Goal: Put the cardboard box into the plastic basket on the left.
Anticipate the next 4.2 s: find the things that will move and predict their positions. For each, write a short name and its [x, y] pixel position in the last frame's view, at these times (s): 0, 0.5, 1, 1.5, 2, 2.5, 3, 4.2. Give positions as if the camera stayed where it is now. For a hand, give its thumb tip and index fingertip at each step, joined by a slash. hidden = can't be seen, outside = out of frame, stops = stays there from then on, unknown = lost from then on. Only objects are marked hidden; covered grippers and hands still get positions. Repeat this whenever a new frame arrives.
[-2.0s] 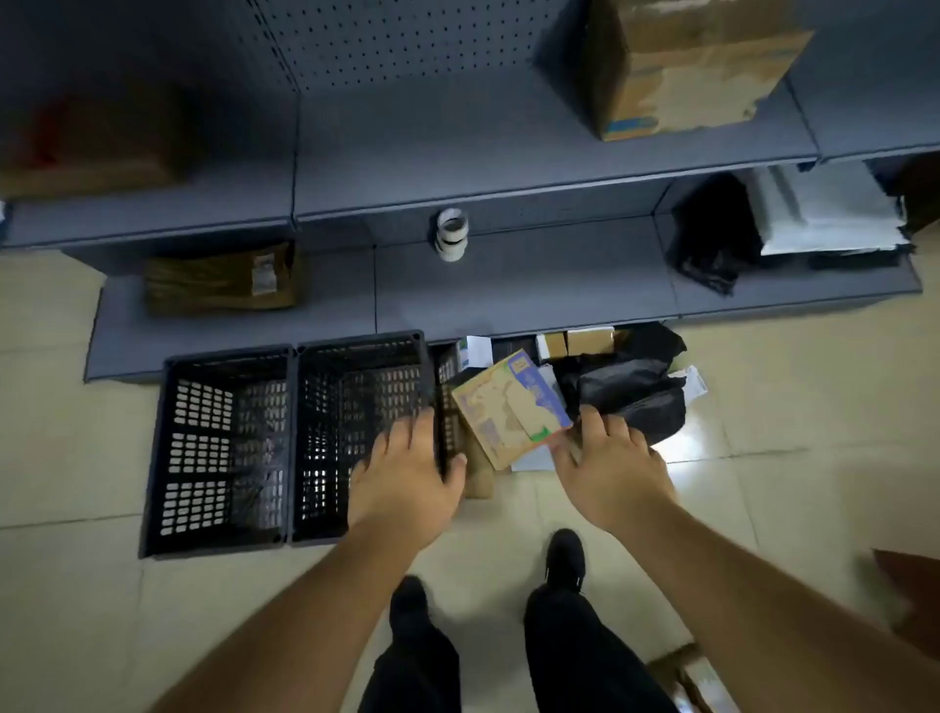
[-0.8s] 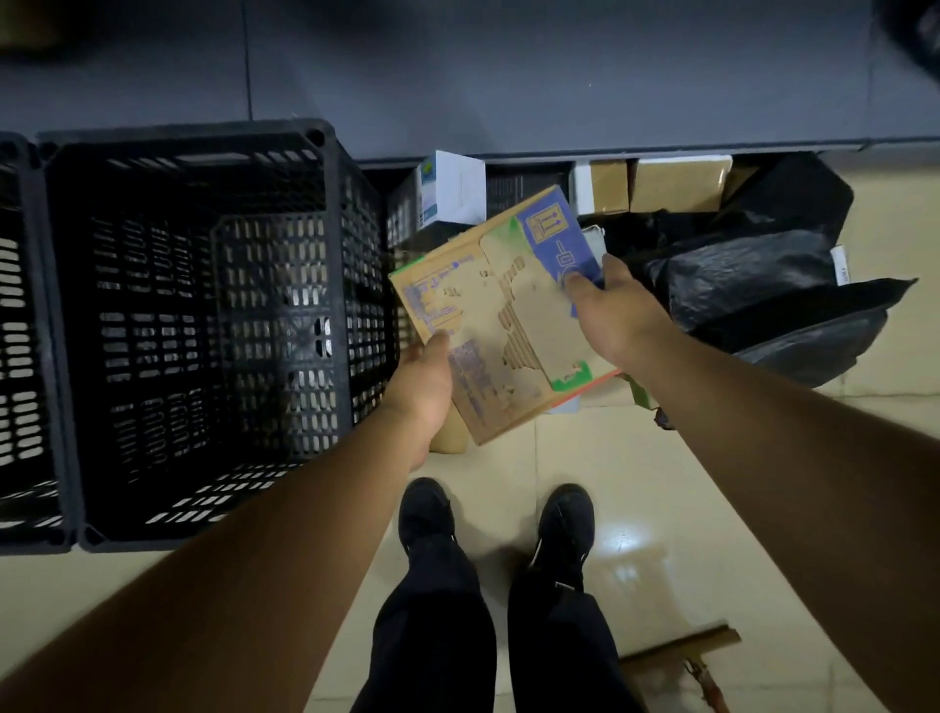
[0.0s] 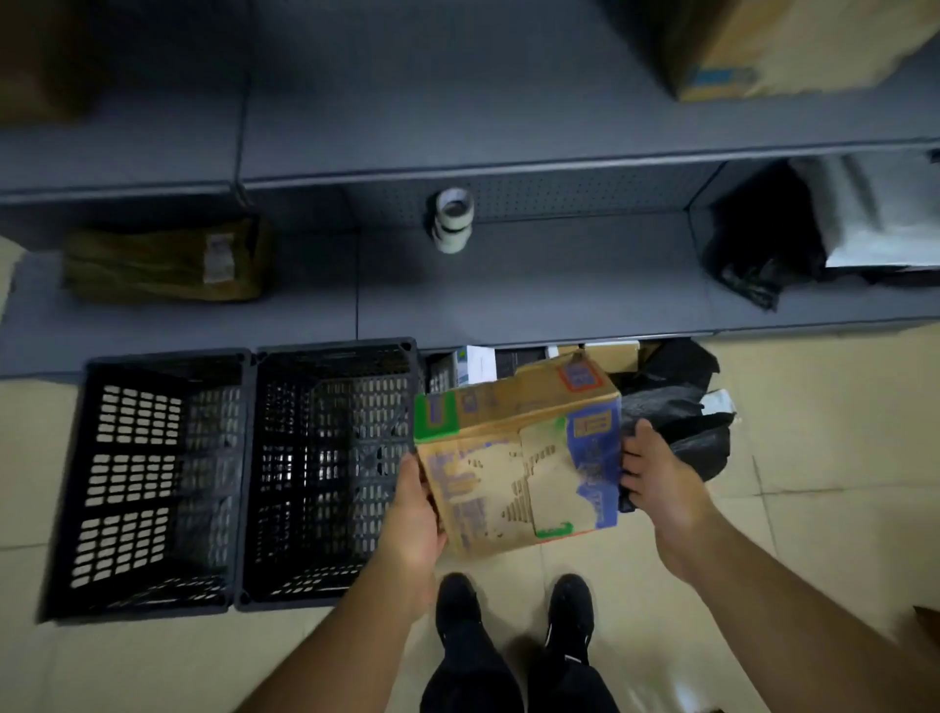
printed brown cardboard box: [519, 456] [525, 571] outside outside outside outside outside [11, 528]
left hand: [410, 458]/[455, 462] [321, 553]/[384, 557] outside outside outside outside outside outside
right hand: [636, 425]/[603, 446] [665, 444]/[618, 476] [436, 571]/[423, 614] outside outside outside outside [99, 489]/[143, 509]

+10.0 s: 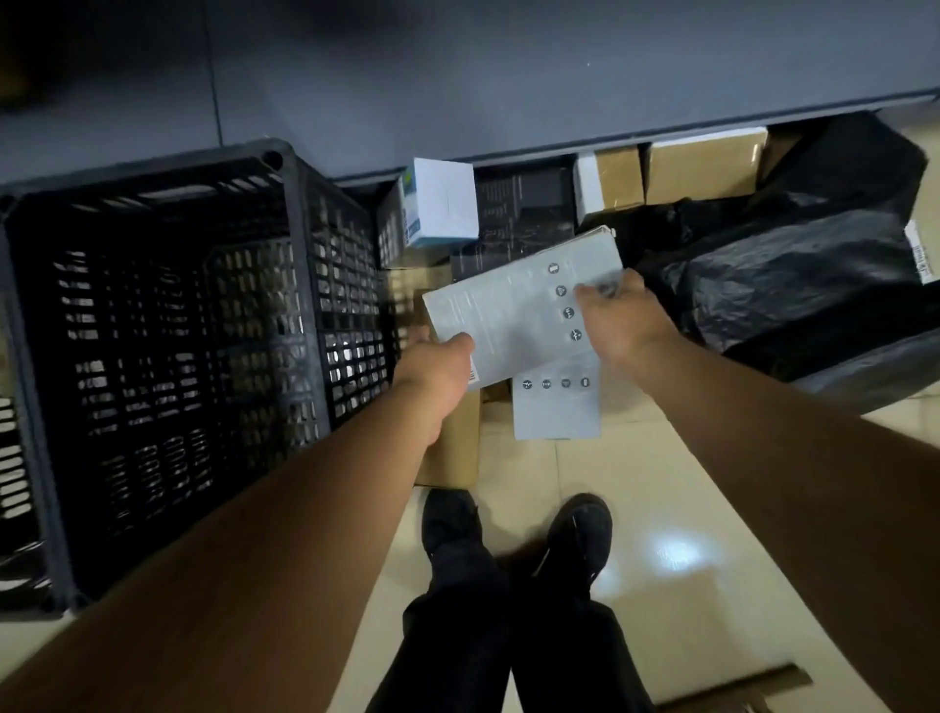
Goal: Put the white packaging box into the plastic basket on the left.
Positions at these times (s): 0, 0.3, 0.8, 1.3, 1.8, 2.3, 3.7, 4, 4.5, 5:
gray-white packaging box: [526, 307] [513, 325] [492, 338] [370, 377] outside outside outside outside outside outside
left hand: [463, 339]/[445, 335] [454, 344]/[436, 356] [332, 314]/[345, 321] [26, 451]/[81, 464] outside outside outside outside outside outside
right hand: [583, 284]/[611, 285] [593, 297]/[603, 295] [719, 265]/[692, 279] [836, 279]/[747, 341] unknown

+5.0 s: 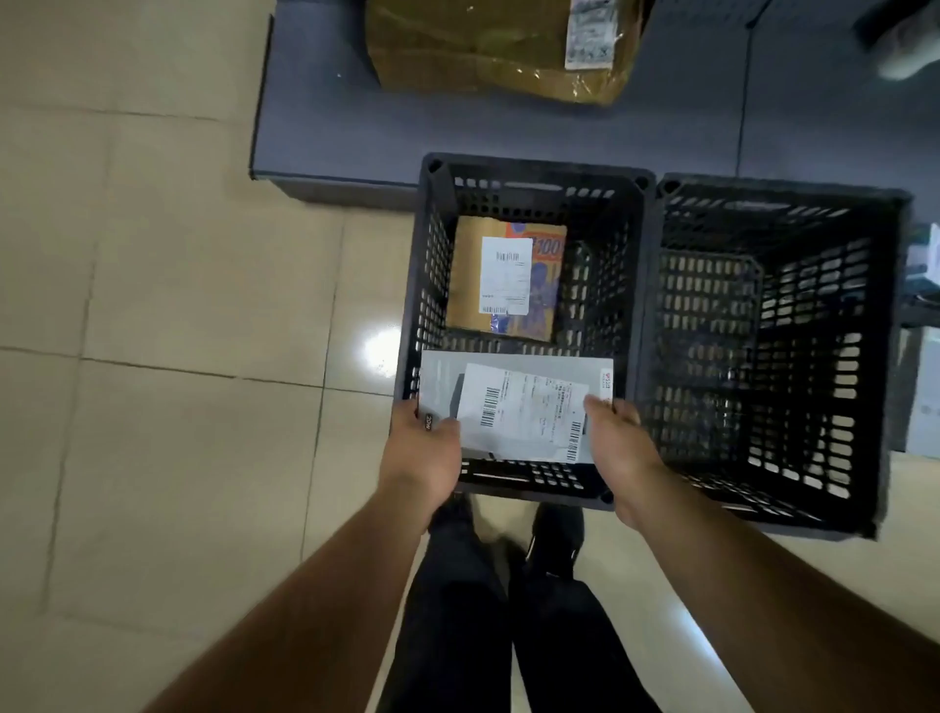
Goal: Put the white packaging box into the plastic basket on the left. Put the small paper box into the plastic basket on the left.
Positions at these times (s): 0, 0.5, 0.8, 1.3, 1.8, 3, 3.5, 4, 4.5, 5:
gray-white packaging box: [515, 407] [507, 374] [497, 364] stops
left hand: [443, 416]/[432, 400] [471, 381]/[448, 368] [469, 381]/[451, 357] [472, 380]/[461, 350] [489, 382]/[483, 339] outside outside outside outside outside
right hand: [591, 392]/[594, 401] [550, 372]/[561, 376] [536, 365]/[544, 368] [539, 362]/[557, 364] [571, 369]/[585, 362] outside unknown

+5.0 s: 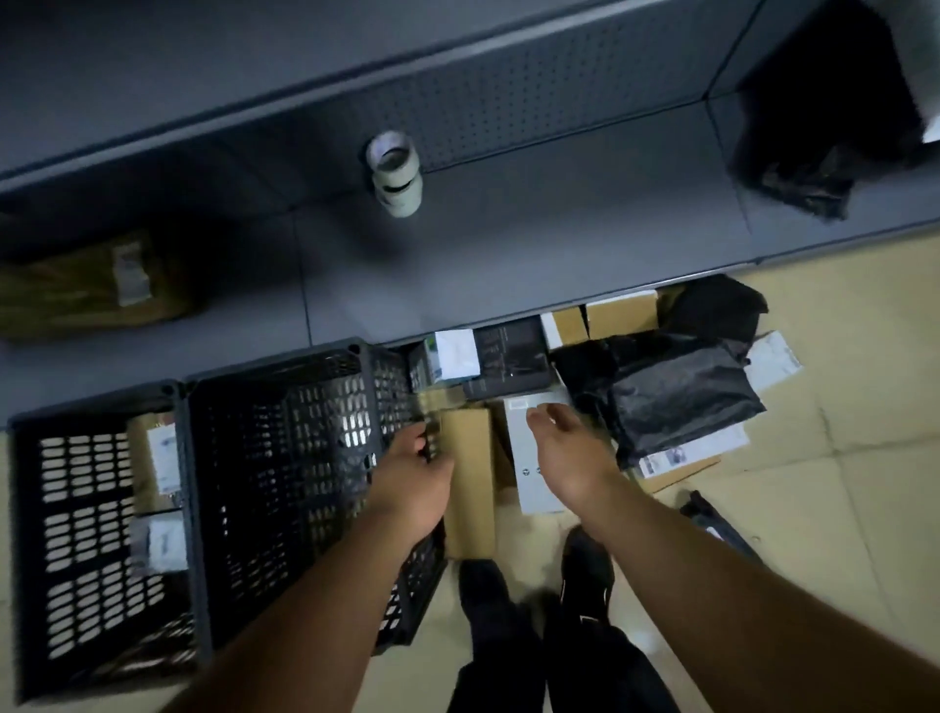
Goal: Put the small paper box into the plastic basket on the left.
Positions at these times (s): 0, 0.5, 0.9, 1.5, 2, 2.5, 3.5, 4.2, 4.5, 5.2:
small white and blue paper box: [449, 357] [449, 357] [451, 358] [479, 389] [452, 462] [323, 613] outside outside outside outside
left hand: [442, 449]/[422, 420] [443, 390]/[432, 375] [454, 392]/[444, 369] [496, 455]/[481, 396] [370, 495]/[354, 452] [206, 708]/[213, 662] outside outside outside outside
right hand: [544, 416]/[541, 406] [477, 361]/[487, 362] [455, 357]/[476, 353] [490, 396]/[523, 403] [513, 488]/[521, 475] [406, 590]/[393, 567] outside outside outside outside

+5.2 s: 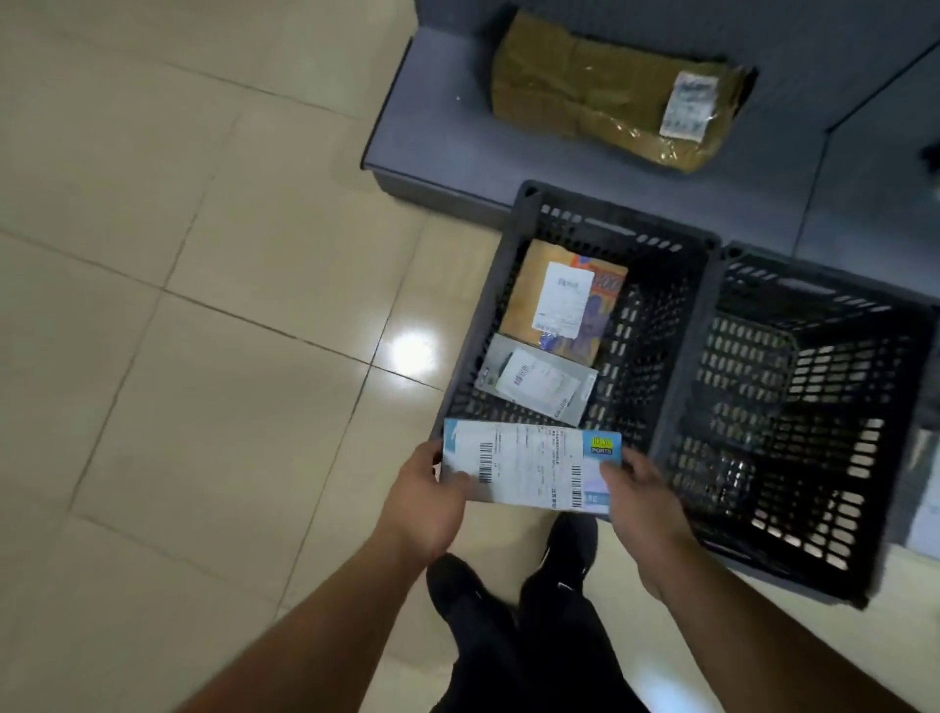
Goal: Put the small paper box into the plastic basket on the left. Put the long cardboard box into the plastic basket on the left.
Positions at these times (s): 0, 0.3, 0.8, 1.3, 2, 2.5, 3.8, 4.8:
small white and blue paper box: [530, 465] [555, 439] [533, 430] [520, 425] stops
left hand: [466, 468]/[460, 441] [514, 434]/[493, 404] [508, 413]/[490, 395] [496, 418]/[484, 402] [511, 465]/[505, 455] [666, 467]/[665, 408] outside outside
right hand: [605, 462]/[600, 454] [611, 434]/[612, 435] [569, 431]/[579, 437] [547, 434]/[551, 440] [575, 452]/[581, 449] [763, 480]/[788, 441] outside outside

